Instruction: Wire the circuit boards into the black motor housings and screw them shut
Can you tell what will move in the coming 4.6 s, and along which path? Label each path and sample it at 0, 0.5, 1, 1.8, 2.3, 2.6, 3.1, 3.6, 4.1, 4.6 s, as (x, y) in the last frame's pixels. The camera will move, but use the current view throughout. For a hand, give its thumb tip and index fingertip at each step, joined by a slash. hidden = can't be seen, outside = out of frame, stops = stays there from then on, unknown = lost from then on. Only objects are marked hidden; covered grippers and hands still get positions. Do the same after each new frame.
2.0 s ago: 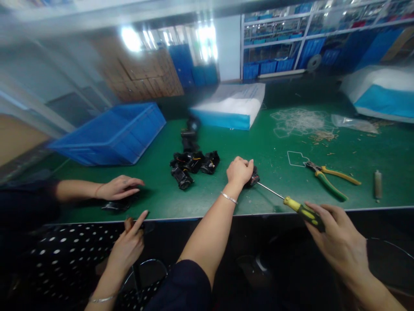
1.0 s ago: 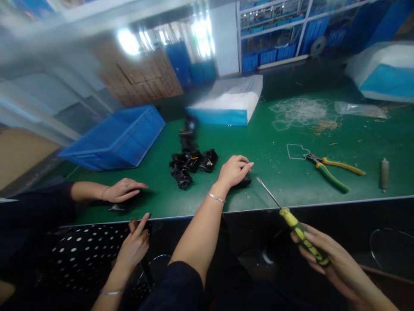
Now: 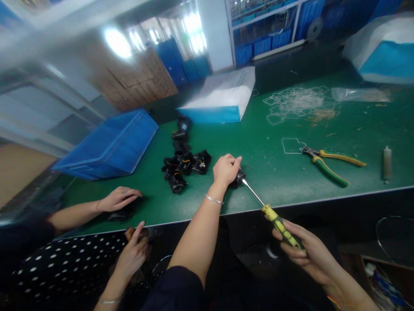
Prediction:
yellow-green screwdriver: (271, 214) (270, 212) (271, 210) (272, 210) (270, 210) (276, 203) (278, 203) (276, 206) (278, 202) (282, 203)
right hand: (284, 224)/(275, 221) (285, 222)/(274, 218) (285, 222)/(274, 218) (287, 220)/(280, 220) (277, 223)/(272, 207) (289, 221)/(279, 203) (297, 220)/(285, 209) (291, 223)/(287, 205) (299, 222)/(286, 205) (301, 214)/(296, 200)

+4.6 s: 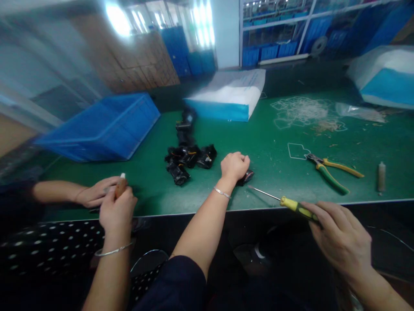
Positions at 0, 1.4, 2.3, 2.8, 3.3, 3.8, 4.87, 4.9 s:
yellow-green screwdriver: (289, 203) (286, 158) stops
black motor housing: (245, 177) (242, 174) (241, 173) (239, 175) (234, 179) (229, 177) (234, 178) (234, 178)
left hand: (247, 157)/(245, 164) (245, 177)/(240, 168) (245, 176)/(240, 167) (245, 179)/(238, 165) (226, 173)/(224, 168) (227, 171)/(224, 165) (220, 170)/(218, 167) (221, 169)/(220, 165)
right hand: (306, 215)/(302, 201) (258, 181)/(254, 169) (258, 182)/(257, 165) (252, 181)/(254, 162) (248, 178)/(240, 169) (246, 178)/(239, 169) (260, 181)/(256, 165) (261, 181)/(256, 168)

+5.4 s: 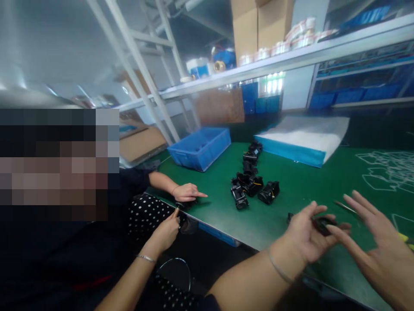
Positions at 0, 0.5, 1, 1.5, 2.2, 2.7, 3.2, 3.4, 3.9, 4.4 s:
yellow-green screwdriver: (401, 238) (401, 238) (401, 238) (401, 238) (401, 238) (401, 238) (397, 232) (396, 237) outside outside
black motor housing: (309, 225) (309, 225) (309, 225) (309, 225) (305, 227) (314, 200) (290, 158) stops
black motor housing: (269, 192) (269, 192) (269, 192) (269, 192) (269, 192) (274, 185) (306, 216) (301, 221) (307, 229) (301, 230)
small black end cap: (321, 225) (304, 230) (304, 246) (312, 251) (256, 184) hidden hidden hidden hidden hidden
small black end cap: (335, 244) (323, 242) (337, 252) hidden hidden hidden hidden hidden hidden hidden
left hand: (312, 207)/(326, 211) (308, 221)/(305, 213) (308, 238)/(302, 231) (307, 236)/(311, 238) (254, 174)/(253, 172) (274, 193)/(274, 177) (299, 224)/(310, 225) (304, 227)/(304, 224) (322, 211)/(310, 221) (312, 211)/(306, 213)
right hand: (336, 233)/(343, 199) (332, 256)/(333, 234) (330, 252)/(332, 239) (340, 270)/(340, 235) (306, 236)/(310, 215) (324, 212)/(330, 197) outside (409, 258)/outside outside outside

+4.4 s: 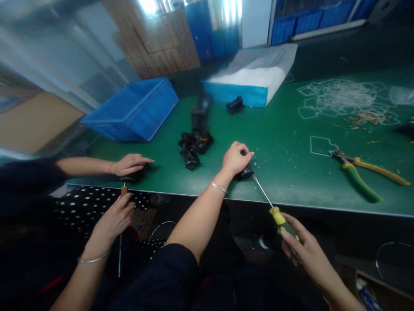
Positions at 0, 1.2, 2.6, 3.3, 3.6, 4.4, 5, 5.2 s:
yellow-green screwdriver: (278, 216) (271, 214) (277, 210) (271, 215) stops
right hand: (282, 230)/(279, 214) (277, 227)/(272, 214) (280, 223)/(278, 202) (278, 234)/(275, 210) (279, 235)/(275, 211) (280, 226)/(273, 209) (269, 228)/(271, 207) (275, 226)/(273, 203)

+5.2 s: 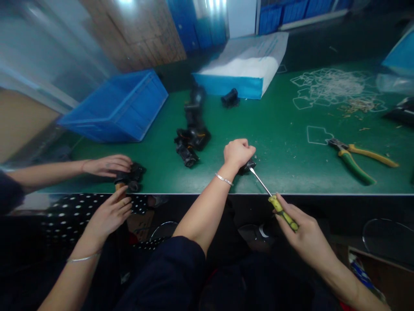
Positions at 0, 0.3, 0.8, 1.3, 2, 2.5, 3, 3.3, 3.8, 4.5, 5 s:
yellow-green screwdriver: (276, 204) (284, 192) (278, 204) (283, 196) (288, 196) (284, 198) (286, 201) (283, 200) (279, 202) (285, 197) (329, 192)
left hand: (250, 149)/(247, 153) (250, 149)/(248, 153) (249, 149)/(247, 153) (249, 148)/(247, 151) (249, 147)/(247, 151) (248, 147)/(246, 151) (249, 147)/(246, 151) (249, 147)/(247, 150) (249, 146)/(247, 151) (249, 146)/(246, 151) (250, 161)/(248, 144)
right hand: (280, 216)/(276, 194) (298, 212)/(282, 191) (298, 216)/(279, 208) (293, 217)/(286, 194) (300, 215)/(298, 194) (304, 216)/(297, 200) (298, 215)/(293, 205) (294, 218)/(291, 205) (297, 215)/(286, 204) (296, 214)/(295, 194) (332, 211)/(340, 197)

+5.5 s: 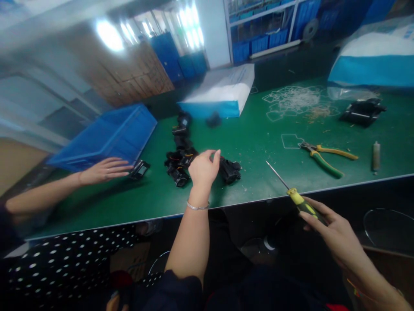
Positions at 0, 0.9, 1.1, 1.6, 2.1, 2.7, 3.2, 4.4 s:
yellow-green screwdriver: (296, 197) (265, 205) (264, 205) (263, 204) (260, 207) (269, 191) (270, 195) (271, 192)
left hand: (222, 153)/(217, 154) (232, 155)/(233, 164) (233, 155)/(232, 165) (234, 155)/(232, 165) (232, 159)/(232, 166) (231, 157)/(233, 162) stops
right hand: (302, 212)/(302, 199) (278, 214)/(270, 206) (278, 214)/(269, 206) (276, 214)/(267, 209) (264, 215)/(260, 202) (281, 205)/(268, 187) (285, 196)/(274, 208) (285, 202)/(286, 179)

